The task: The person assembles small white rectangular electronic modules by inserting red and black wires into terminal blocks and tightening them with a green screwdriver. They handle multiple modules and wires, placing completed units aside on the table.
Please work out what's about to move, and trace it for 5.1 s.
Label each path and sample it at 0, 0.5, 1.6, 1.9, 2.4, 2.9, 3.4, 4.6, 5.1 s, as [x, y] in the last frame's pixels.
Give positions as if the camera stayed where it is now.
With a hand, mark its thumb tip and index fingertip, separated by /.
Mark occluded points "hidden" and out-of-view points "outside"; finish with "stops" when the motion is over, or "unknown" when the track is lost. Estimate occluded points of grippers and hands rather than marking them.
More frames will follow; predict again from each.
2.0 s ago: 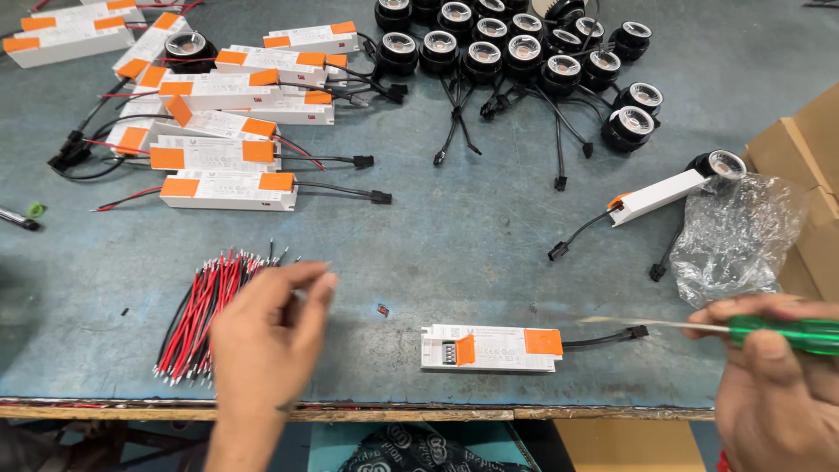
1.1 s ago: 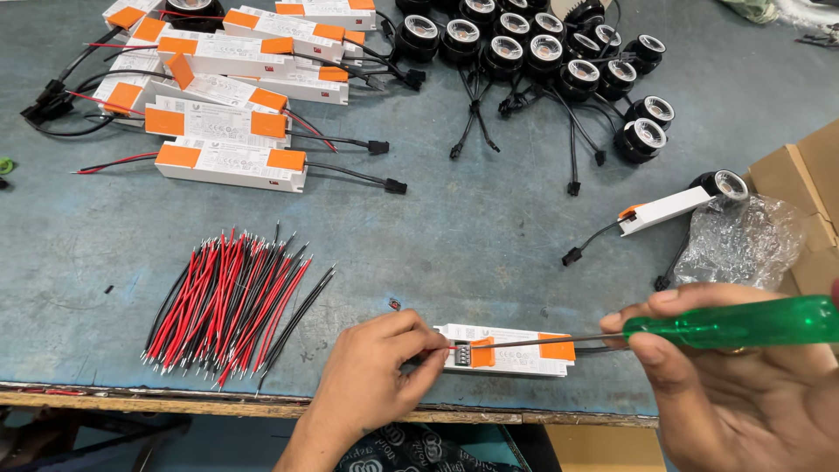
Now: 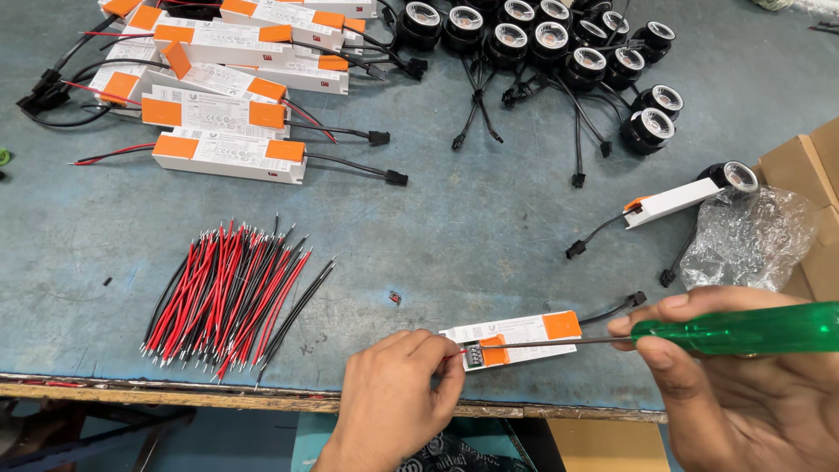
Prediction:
green-handled screwdriver: [669, 336] [658, 344] [649, 342] [679, 361] [688, 363] [670, 359] [670, 363] [657, 362] [656, 363]
short red wire: [435, 354] hidden [437, 334] stops
short black wire: hidden hidden hidden [301, 285] [334, 265] outside [463, 369] [465, 362] [467, 363]
left hand: [456, 362]/[446, 362] [459, 360]/[450, 361] [406, 336]/[405, 331] [306, 297]/[289, 292] [331, 297]/[321, 283] [481, 460]/[475, 439] [462, 379]/[452, 373] [459, 373]/[449, 369] [459, 372]/[449, 368]
right hand: [654, 326]/[679, 302] [632, 344]/[709, 292] [626, 348]/[726, 294] [663, 354]/[707, 322] [679, 354]/[726, 321] [651, 349]/[695, 314] [643, 354]/[694, 324] [639, 355]/[683, 327] [636, 353]/[679, 324]

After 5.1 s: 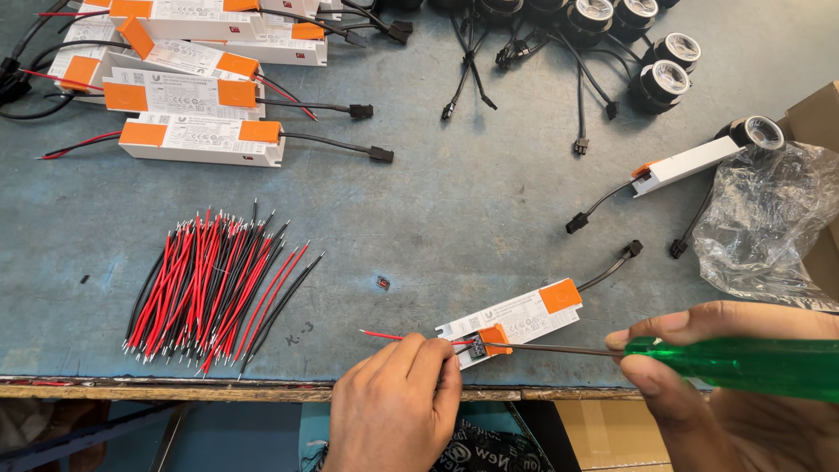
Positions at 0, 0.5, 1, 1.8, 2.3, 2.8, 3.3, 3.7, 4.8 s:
green-handled screwdriver: [662, 357] [662, 363] [653, 364] [646, 359] [576, 333] [595, 349] [600, 348] [599, 345] [593, 365]
short red wire: [406, 338] [406, 338] [406, 338] [406, 338] [406, 338] [432, 328] [439, 328] [420, 336] [469, 353]
short black wire: [461, 350] [462, 350] [463, 350] [464, 345] [456, 344] [448, 343] [441, 341] [441, 336] [404, 360]
left hand: [452, 360]/[441, 356] [453, 360]/[442, 356] [455, 360]/[444, 356] [463, 361]/[452, 349] [453, 349]/[441, 346] [443, 339]/[431, 351] [430, 314]/[413, 343] [341, 302]/[337, 322] [427, 345]/[423, 334]
right hand: [639, 345]/[690, 313] [641, 346]/[694, 313] [620, 352]/[690, 310] [619, 357]/[689, 317] [540, 354]/[551, 304] [490, 366]/[504, 307] [488, 363]/[503, 305] [487, 360]/[501, 306] [505, 374]/[492, 320]

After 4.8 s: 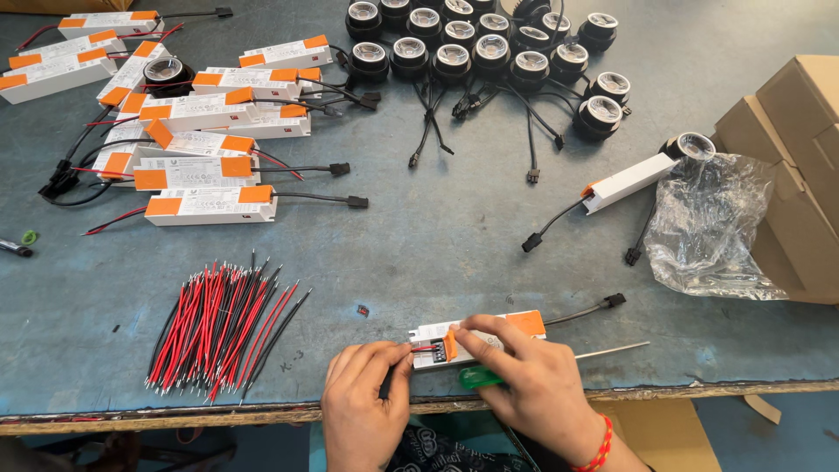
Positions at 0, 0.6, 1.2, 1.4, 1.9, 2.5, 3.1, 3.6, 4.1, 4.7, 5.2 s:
green-handled screwdriver: [551, 363] [538, 381] [533, 381] [531, 386] [587, 353] [573, 356] [573, 359] [570, 354] [569, 347] [580, 357] [578, 356]
white module with orange covers: [477, 338] [479, 337] [477, 339] [482, 341] [475, 337] [478, 333] [424, 327] [161, 138] [278, 132] stops
short red wire: [414, 349] hidden hidden hidden [404, 357] [401, 375] hidden hidden hidden hidden hidden
short black wire: [388, 374] hidden hidden hidden [399, 360] hidden hidden hidden hidden hidden hidden
left hand: [407, 358]/[402, 349] [408, 349]/[408, 335] [422, 351]/[408, 339] [422, 353]/[411, 340] [434, 354]/[411, 338] [433, 371]/[416, 349] [356, 344]/[351, 319] [79, 129]/[80, 141] [408, 228]/[396, 190] [526, 270]/[529, 224] [526, 253]/[515, 241]
right hand: [478, 379]/[457, 329] [471, 422]/[432, 353] [464, 421]/[434, 369] [460, 423]/[432, 373] [484, 372]/[479, 305] [486, 359]/[488, 317] [476, 359]/[507, 320] [473, 355]/[497, 324] [471, 352]/[494, 343] [478, 360]/[510, 360] [478, 360]/[508, 357]

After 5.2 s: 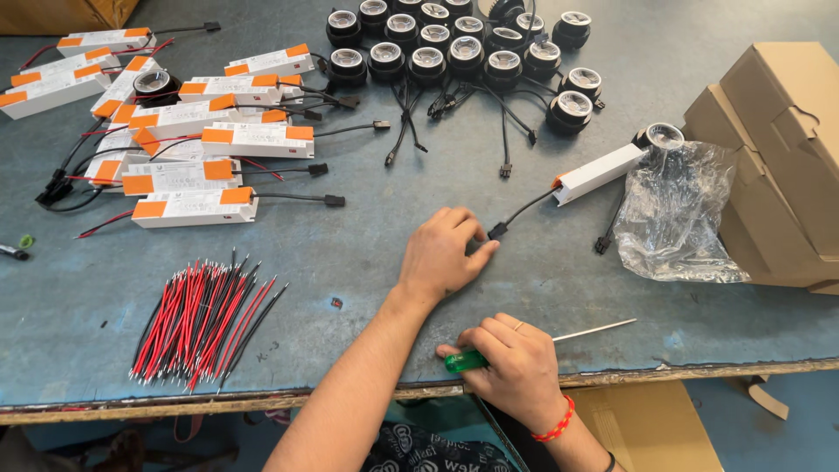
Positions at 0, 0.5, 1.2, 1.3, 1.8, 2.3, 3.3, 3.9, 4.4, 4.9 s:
green-handled screwdriver: [535, 344] [532, 343] [525, 345] [525, 343] [521, 343] [520, 344] [542, 335] [576, 410] [557, 416] [600, 388]
white module with orange covers: [599, 173] [587, 179] [540, 200] [543, 201] [541, 202] [425, 261] [430, 259] [423, 302] stops
left hand: [494, 249]/[483, 238] [500, 241]/[496, 236] [504, 247]/[494, 202] [505, 246]/[500, 210] [526, 235]/[501, 185] [398, 269]/[397, 249] [408, 270]/[433, 237] [431, 276]/[418, 271] [434, 279]/[426, 273] [436, 277]/[427, 275]
right hand: [442, 351]/[469, 347] [442, 352]/[465, 345] [429, 388]/[468, 365] [429, 397]/[465, 365] [427, 403]/[459, 362] [430, 399]/[454, 359] [525, 363]/[537, 317] [591, 426]/[588, 411] [564, 439]/[561, 407] [632, 431]/[620, 384]

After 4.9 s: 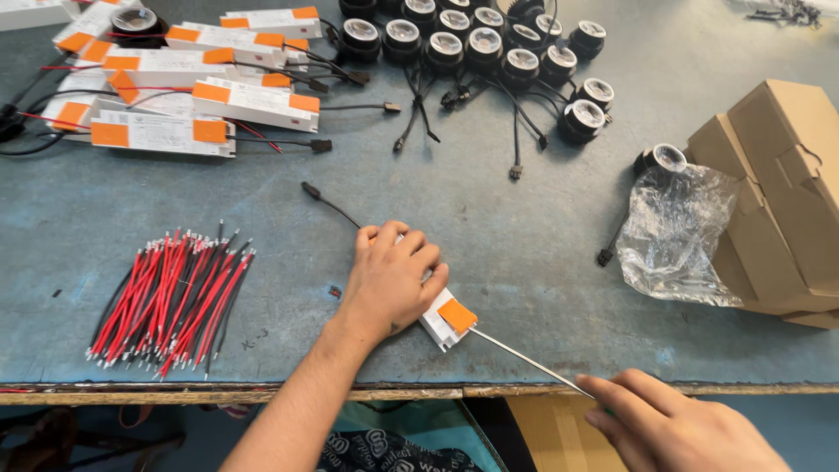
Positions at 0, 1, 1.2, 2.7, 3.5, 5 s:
green-handled screwdriver: [586, 393] [520, 306] [520, 308] [562, 316] [568, 317] [596, 265]
white module with orange covers: [427, 299] [398, 304] [397, 294] [435, 313] stops
short red wire: hidden hidden hidden hidden [270, 284] [363, 317]
left hand: [445, 270]/[433, 266] [424, 331]/[427, 265] [441, 347]/[364, 268] [194, 346]/[185, 332] [257, 302]/[258, 289] [384, 318]/[373, 314]
right hand: [615, 436]/[605, 391] [509, 334]/[506, 309] [519, 339]/[521, 305] [578, 331]/[557, 314] [562, 350]/[566, 316] [724, 266]/[584, 268]

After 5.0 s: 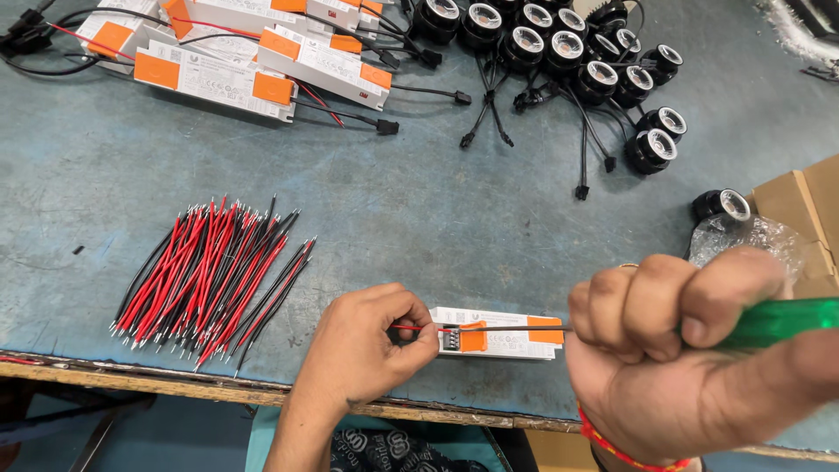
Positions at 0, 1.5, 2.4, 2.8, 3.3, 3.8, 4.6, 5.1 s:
green-handled screwdriver: [701, 326] [674, 323] [676, 325] [633, 346] [629, 345] [621, 346] [632, 341] [645, 333]
short black wire: hidden hidden hidden hidden hidden [262, 291] [434, 345] [441, 337]
left hand: [433, 332]/[419, 325] [431, 331]/[416, 326] [425, 313]/[410, 303] [263, 281]/[247, 275] [291, 280]/[270, 282] [284, 282]/[262, 283] [421, 360]/[420, 341] [417, 361]/[419, 342]
right hand: outside/[699, 331] [809, 342]/[681, 343] [805, 368]/[683, 364] [805, 371]/[749, 393] [766, 343]/[742, 381] [744, 346]/[728, 375] [758, 343]/[693, 361] [733, 336]/[662, 359]

